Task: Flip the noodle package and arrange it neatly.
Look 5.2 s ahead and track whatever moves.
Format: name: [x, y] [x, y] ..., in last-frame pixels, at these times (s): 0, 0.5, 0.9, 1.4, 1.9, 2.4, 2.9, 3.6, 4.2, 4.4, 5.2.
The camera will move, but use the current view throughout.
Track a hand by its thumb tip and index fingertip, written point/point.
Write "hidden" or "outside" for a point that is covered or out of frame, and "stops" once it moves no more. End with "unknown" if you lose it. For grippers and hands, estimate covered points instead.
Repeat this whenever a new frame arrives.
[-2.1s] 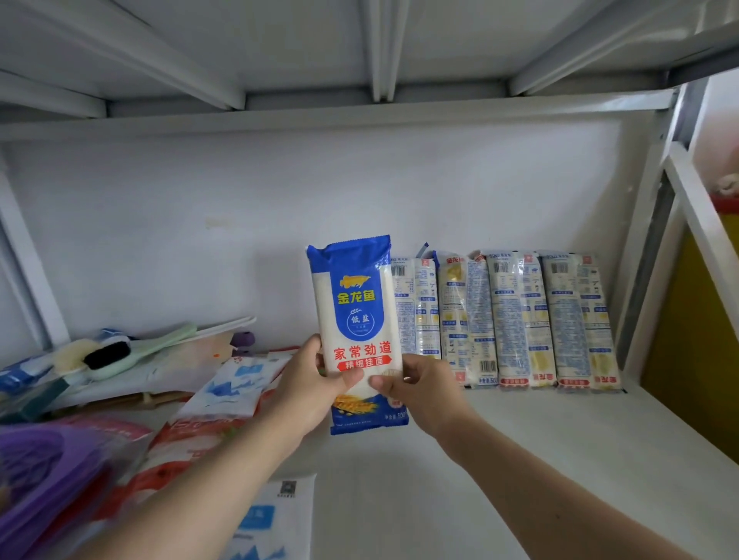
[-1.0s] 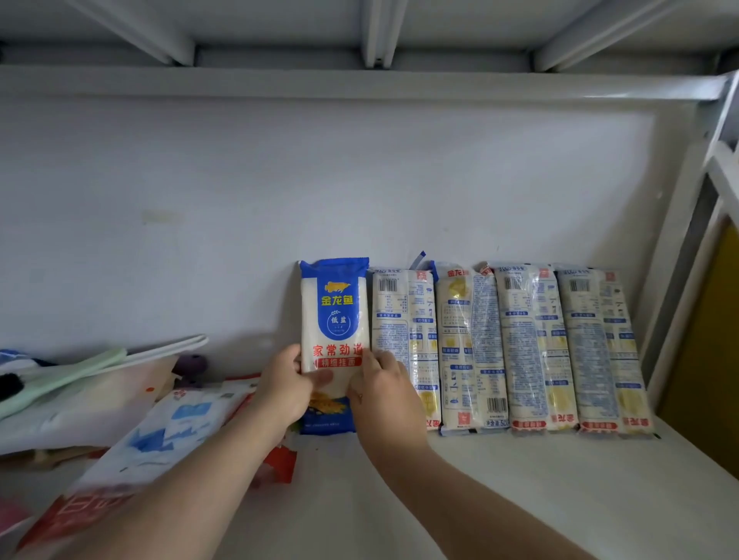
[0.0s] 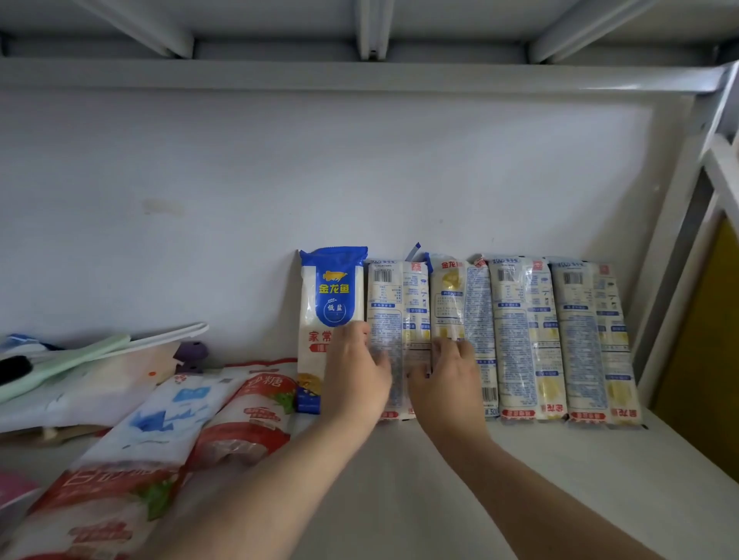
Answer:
blue and white noodle package: [398, 338] [402, 339] [394, 340] [462, 367] [499, 392] [554, 413] [535, 505] [528, 500] [529, 479] [516, 507] [488, 504]
left hand: [385, 347]/[371, 323] [405, 376]/[383, 354] [408, 382]/[380, 352] [464, 436]/[440, 369] [500, 446]/[477, 392] [413, 408]/[428, 390] [388, 343]/[410, 281] [453, 281]/[453, 297] [451, 262]/[429, 322] [472, 301]/[452, 323] [410, 284]/[411, 324]
right hand: [424, 364]/[432, 343] [439, 385]/[419, 362] [418, 385]/[419, 349] [458, 389]/[448, 371] [497, 407]/[489, 385] [564, 371]/[517, 385] [498, 461]/[479, 419] [486, 479]/[476, 420] [553, 285]/[547, 296] [530, 296]/[516, 305] [532, 309]/[507, 333]

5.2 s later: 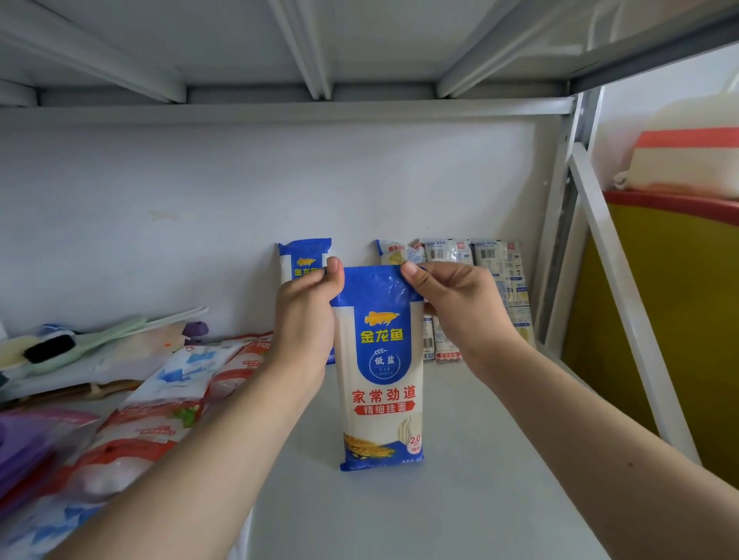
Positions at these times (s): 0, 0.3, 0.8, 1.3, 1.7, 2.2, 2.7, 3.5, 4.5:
blue and white noodle package: [381, 368] [388, 362] [358, 328] [355, 318] [360, 329] [359, 337] [361, 307] [357, 303] [354, 300]
left hand: [338, 255]/[346, 282] [401, 354]/[386, 339] [381, 345]/[363, 324] [375, 326]/[357, 309] [378, 336]/[354, 312] [358, 370]/[344, 345] [353, 337]/[337, 312] [348, 324]/[342, 307] [347, 325]/[343, 291]
right hand: [408, 266]/[394, 280] [407, 256]/[397, 266] [391, 408]/[382, 367] [390, 405]/[383, 382] [374, 365]/[376, 356] [372, 367]/[372, 357] [367, 333]/[370, 326] [368, 325]/[366, 318] [363, 320]/[378, 318]

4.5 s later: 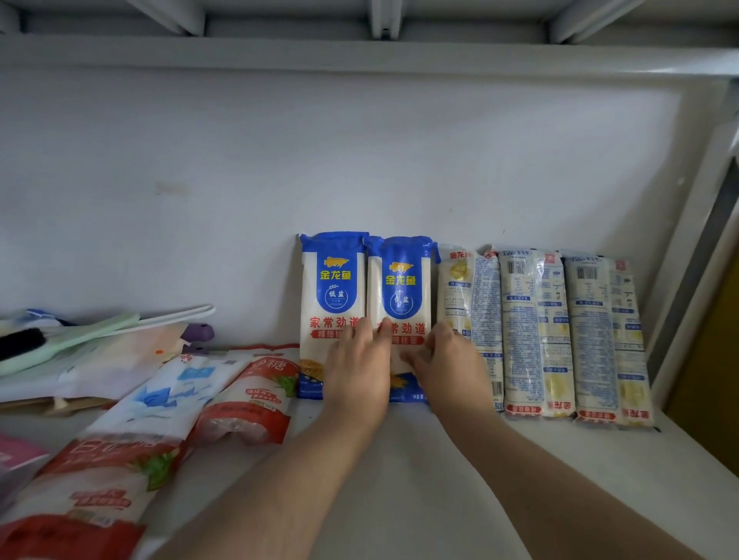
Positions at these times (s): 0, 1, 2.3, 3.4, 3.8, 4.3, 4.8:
blue and white noodle package: [401, 320] [628, 537] stops
blue and white noodle package: [471, 323] [471, 330] [535, 351] [510, 409] [482, 416] [500, 414] [499, 420]
left hand: [387, 352]/[386, 306] [486, 372]/[453, 346] [548, 442]/[504, 379] [485, 213]/[461, 259] [494, 233]/[496, 271] [477, 204]/[464, 235] [483, 244]/[462, 276]
right hand: [410, 347]/[430, 347] [516, 372]/[533, 375] [543, 318]/[532, 307] [521, 377]/[570, 318] [414, 433]/[502, 347] [474, 401]/[498, 374] [490, 428]/[476, 380]

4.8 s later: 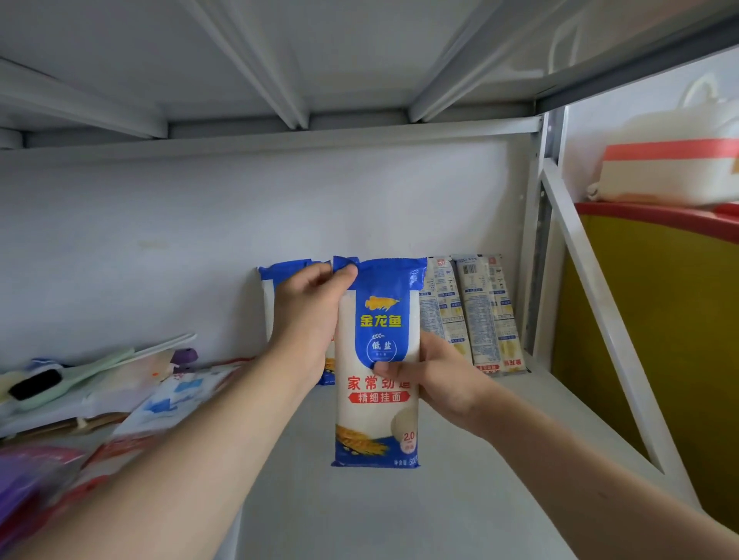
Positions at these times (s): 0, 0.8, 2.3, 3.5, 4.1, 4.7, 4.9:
blue and white noodle package: [379, 363] [389, 356] [393, 333] [390, 311] stops
left hand: [353, 266]/[349, 285] [355, 253]/[347, 287] [395, 375]/[369, 349] [375, 338]/[370, 323] [372, 378]/[377, 331] [388, 384]/[391, 353] [390, 377]/[396, 342]
right hand: [371, 366]/[369, 344] [409, 266]/[392, 281] [407, 353]/[403, 347] [396, 318]/[395, 319] [396, 323]/[397, 328] [413, 322]/[413, 329] [426, 323]/[420, 328]

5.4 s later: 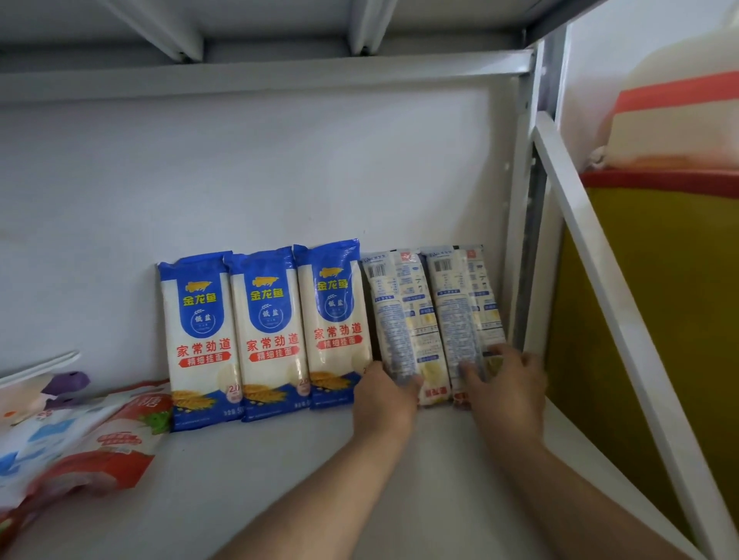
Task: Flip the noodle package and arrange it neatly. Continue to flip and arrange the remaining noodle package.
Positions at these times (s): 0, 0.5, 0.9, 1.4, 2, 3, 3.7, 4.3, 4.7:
blue and white noodle package: [408, 328] [404, 328] [403, 321] [417, 324] [376, 344] [371, 354] [376, 374] [380, 351] [365, 353]
left hand: [420, 371]/[402, 365] [412, 370]/[396, 355] [408, 364]/[397, 346] [414, 386]/[398, 362] [362, 437]/[332, 391] [442, 517]/[378, 421] [369, 529]/[359, 476] [326, 471]/[328, 435] [258, 356]/[259, 351]
right hand: [464, 361]/[492, 349] [466, 361]/[490, 349] [466, 360]/[492, 351] [416, 329]/[420, 319] [360, 355]/[367, 345] [331, 334]/[336, 333] [341, 321]/[354, 314] [366, 308]/[375, 301] [390, 368]/[398, 366]

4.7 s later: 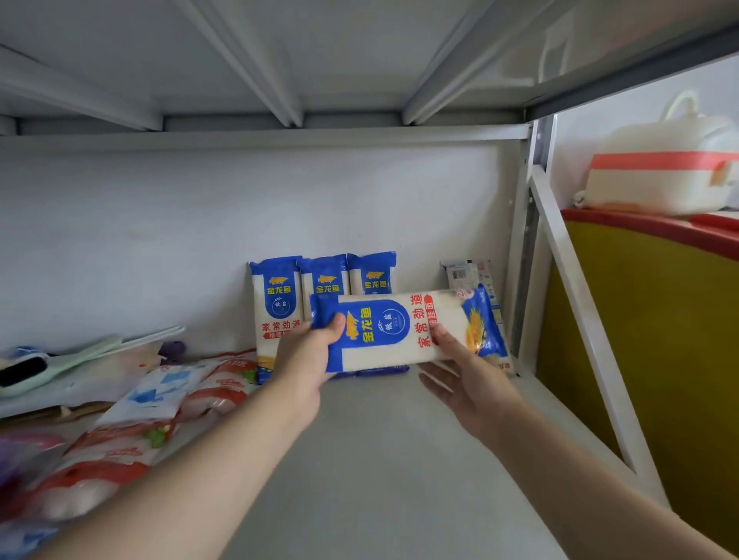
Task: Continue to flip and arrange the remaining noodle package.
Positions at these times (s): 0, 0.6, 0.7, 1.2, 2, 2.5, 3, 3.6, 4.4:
blue and white noodle package: [406, 329] [377, 349] [385, 359] [394, 375] [387, 372] [388, 372] [390, 371] [424, 338] [429, 310]
left hand: [349, 320]/[347, 318] [369, 294]/[351, 297] [381, 302]/[356, 303] [360, 284]/[360, 287] [357, 291]/[357, 297] [384, 342]/[373, 330] [389, 446]/[387, 412] [415, 395]/[396, 354] [412, 349]/[403, 309]
right hand: [430, 330]/[432, 334] [395, 303]/[413, 288] [375, 327]/[385, 306] [387, 332]/[388, 327] [410, 282]/[409, 299] [387, 351]/[389, 345] [391, 390]/[401, 369] [416, 357]/[424, 352] [426, 321]/[433, 313]

